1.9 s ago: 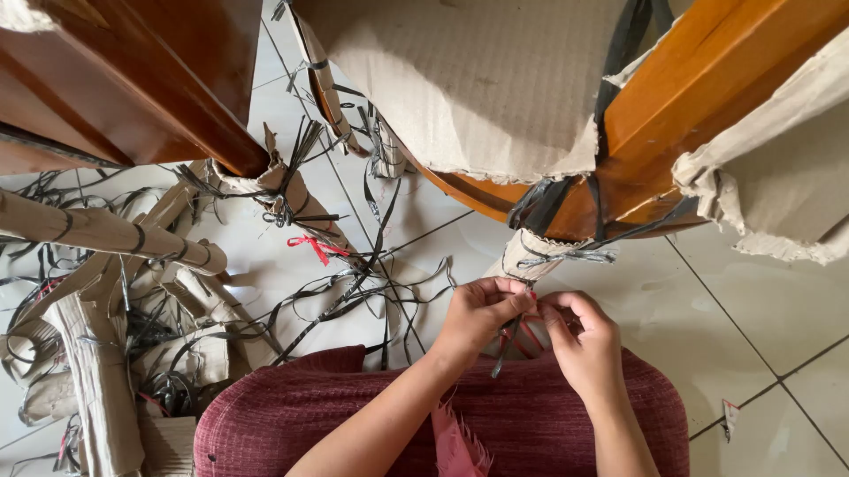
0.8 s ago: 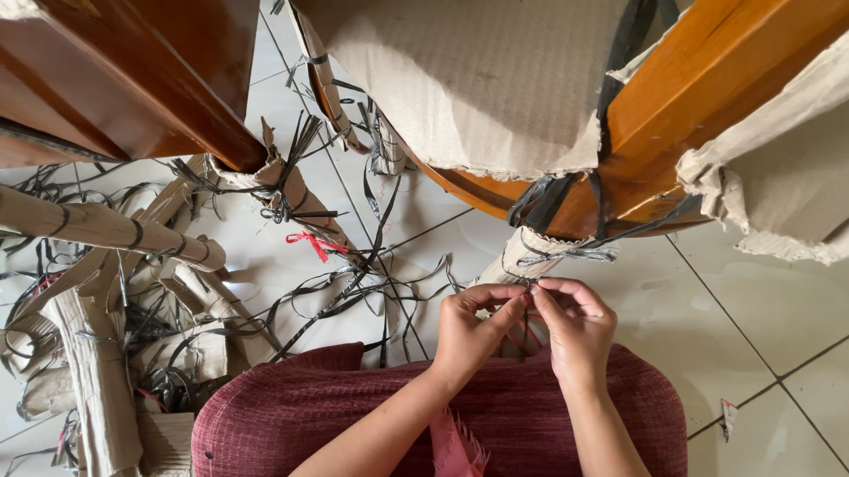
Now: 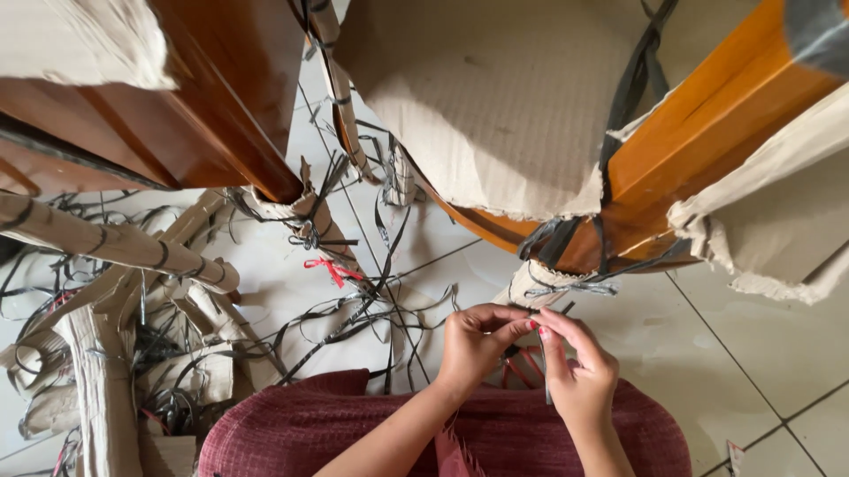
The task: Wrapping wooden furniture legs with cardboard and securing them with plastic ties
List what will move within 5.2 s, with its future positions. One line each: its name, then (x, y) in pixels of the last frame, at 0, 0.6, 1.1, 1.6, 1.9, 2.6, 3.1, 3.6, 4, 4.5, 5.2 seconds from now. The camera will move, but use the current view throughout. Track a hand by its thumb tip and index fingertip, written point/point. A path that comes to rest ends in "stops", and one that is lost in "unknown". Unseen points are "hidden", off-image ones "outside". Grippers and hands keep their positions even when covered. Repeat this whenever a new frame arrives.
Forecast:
dark gray plastic tie: hidden hidden hidden (410, 358) (421, 346) (460, 364) (469, 356) (469, 350) (493, 363) (495, 327) (495, 322)
left hand: (531, 323)/(528, 316) (525, 317)/(523, 316) (476, 405)/(484, 387) (490, 467)/(479, 445) (488, 457)/(479, 438) (452, 401)/(421, 399) (446, 357)/(456, 374) (470, 368)/(464, 320) (451, 352)/(452, 369) (484, 323)/(489, 308) (483, 321)/(490, 318)
right hand: (546, 330)/(543, 311) (552, 338)/(549, 329) (510, 385)/(515, 389) (424, 343)/(422, 348) (424, 347)/(431, 348) (480, 349)/(483, 359) (484, 356)/(482, 353) (490, 354)/(478, 349) (535, 374)/(528, 367) (557, 301)/(555, 296) (537, 331)/(534, 328)

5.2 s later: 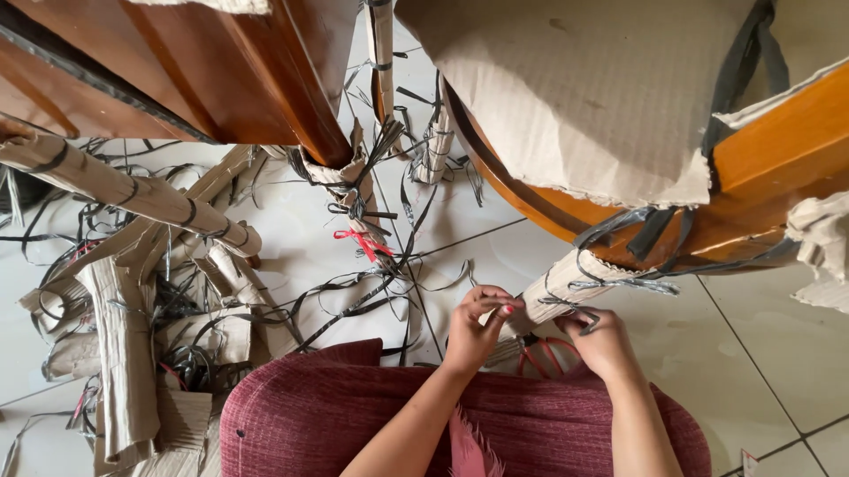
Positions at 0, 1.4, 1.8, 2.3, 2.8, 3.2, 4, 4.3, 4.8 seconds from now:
dark gray plastic tie: (520, 309) (532, 330) (532, 333) (531, 331) (529, 334) (524, 334) (518, 324) (524, 320) (541, 320)
left hand: (511, 307)/(518, 304) (530, 335)/(537, 330) (528, 342)/(534, 346) (529, 343)/(532, 342) (521, 324)/(521, 328) (507, 302)/(519, 319) (495, 291)/(506, 300) (497, 284)/(504, 295) (535, 323)/(534, 331)
right hand: (560, 322)/(558, 318) (541, 343)/(538, 340) (534, 335)/(532, 325) (533, 339)/(545, 326) (537, 351)/(541, 331) (540, 359)/(532, 349) (540, 348)/(528, 354) (579, 344)/(559, 357) (584, 335)/(566, 340)

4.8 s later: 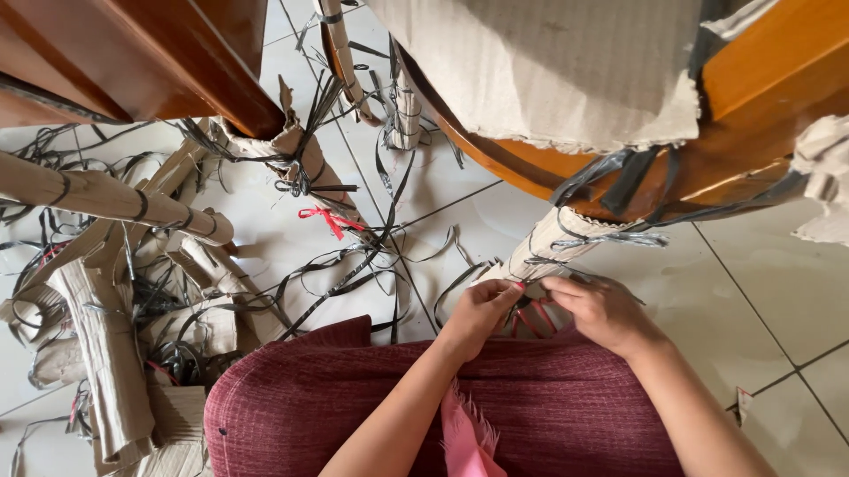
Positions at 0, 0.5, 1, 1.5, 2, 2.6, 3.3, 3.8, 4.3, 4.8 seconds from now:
left hand: (521, 286)/(521, 295) (530, 282)/(533, 287) (533, 294)/(540, 299) (541, 289)/(538, 290) (532, 295)/(528, 292) (526, 299)/(526, 290) (520, 297)/(521, 286) (521, 295)/(524, 289) (528, 296)/(526, 289) (528, 295)/(530, 294)
right hand: (573, 294)/(555, 300) (567, 307)/(552, 316) (556, 331)/(540, 326) (544, 298)/(542, 295) (535, 291)/(531, 286) (518, 293)/(525, 286) (522, 292)/(527, 285) (520, 296)/(522, 286) (527, 296)/(538, 288) (525, 303)/(539, 290)

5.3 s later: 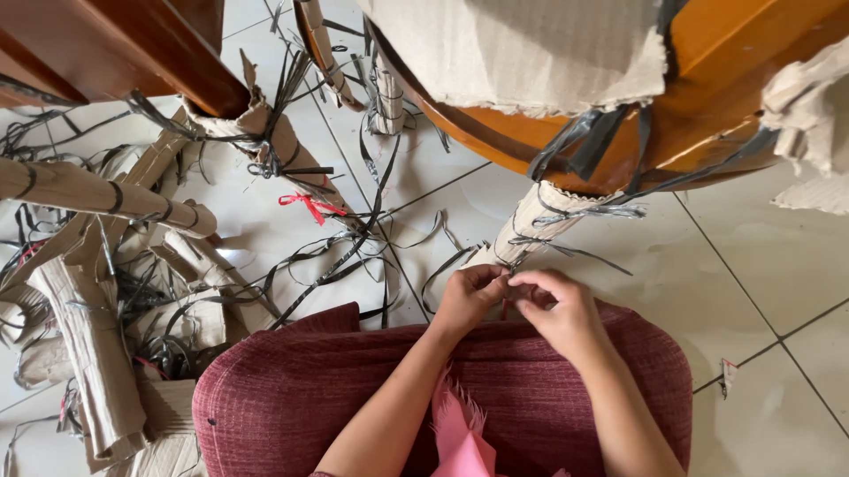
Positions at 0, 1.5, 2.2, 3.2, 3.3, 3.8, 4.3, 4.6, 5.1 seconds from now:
dark gray plastic tie: (436, 272) (436, 272) (419, 274) (479, 257) (486, 260) (480, 256) (477, 257) (495, 277) (483, 236)
left hand: (509, 281)/(512, 278) (483, 279)/(481, 281) (469, 375)/(465, 365) (479, 285)/(476, 254) (480, 275)/(483, 252) (471, 263)/(476, 245) (476, 277)/(475, 273) (494, 286)/(496, 282) (484, 246)/(493, 244)
right hand: (514, 302)/(508, 280) (526, 289)/(532, 283) (435, 288)/(416, 280) (571, 227)/(577, 219) (564, 228)/(571, 218) (497, 253)/(502, 228) (521, 253)/(529, 254) (521, 278)/(521, 266) (497, 246)/(504, 245)

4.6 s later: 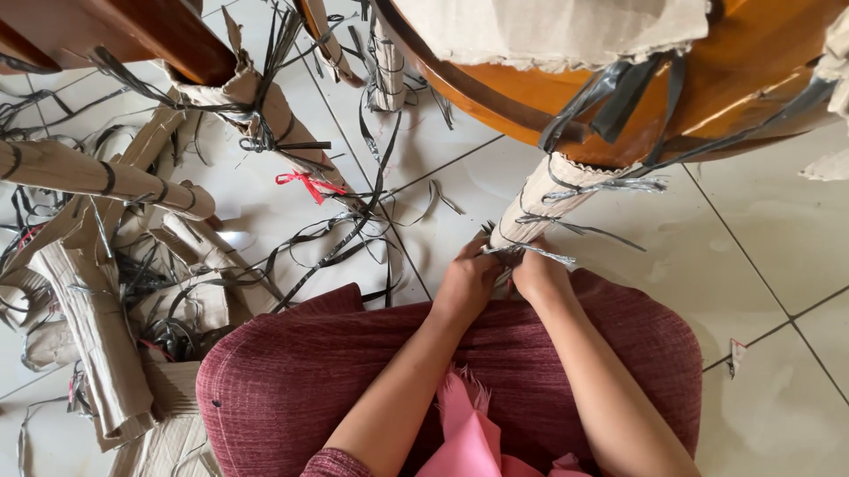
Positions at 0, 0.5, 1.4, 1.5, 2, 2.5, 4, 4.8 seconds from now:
dark gray plastic tie: (504, 257) (493, 216) (497, 229) (499, 231) (495, 235) (499, 223) (493, 222) (491, 222)
left hand: (503, 267)/(505, 263) (492, 226)/(502, 223) (508, 236)/(507, 228) (500, 242)/(507, 226) (495, 242)/(508, 236) (499, 242)/(509, 235) (489, 230)/(492, 207) (487, 235)/(490, 218)
right hand: (530, 258)/(530, 246) (506, 225)/(513, 225) (511, 244)/(509, 242) (522, 251)/(522, 252) (496, 259)/(507, 273) (507, 224)/(514, 241) (503, 232)/(501, 221) (500, 232)/(513, 228)

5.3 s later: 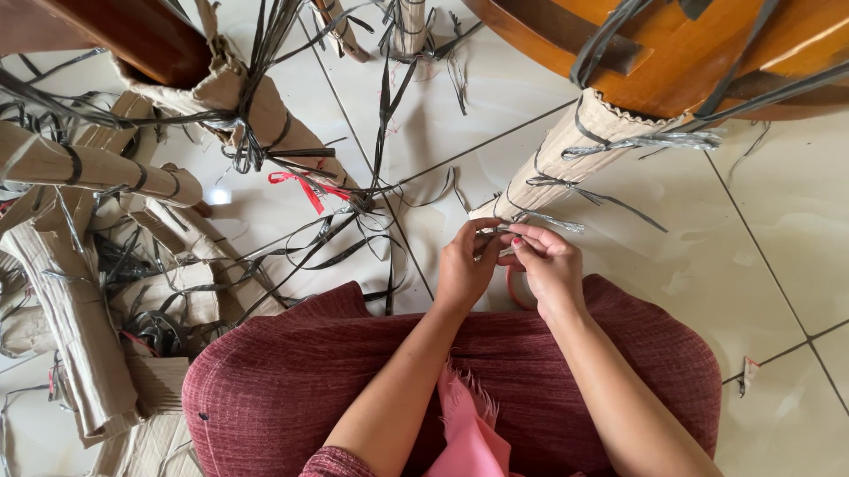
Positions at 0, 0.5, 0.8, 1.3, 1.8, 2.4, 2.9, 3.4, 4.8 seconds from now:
dark gray plastic tie: (500, 233) (505, 237) (506, 234) (510, 239) (489, 252) (511, 237) (526, 242) (517, 242) (526, 234)
left hand: (497, 242)/(498, 222) (500, 241)/(508, 226) (505, 244)/(511, 221) (502, 235)/(506, 229) (469, 214)/(486, 226) (480, 213)/(490, 221) (525, 231)/(525, 233) stops
right hand: (508, 243)/(505, 224) (520, 243)/(519, 226) (511, 237)/(518, 227) (521, 228)/(520, 233) (506, 272)/(508, 277) (544, 227)/(536, 227) (544, 246)/(541, 245) (513, 265)/(509, 264) (529, 239)/(525, 233)

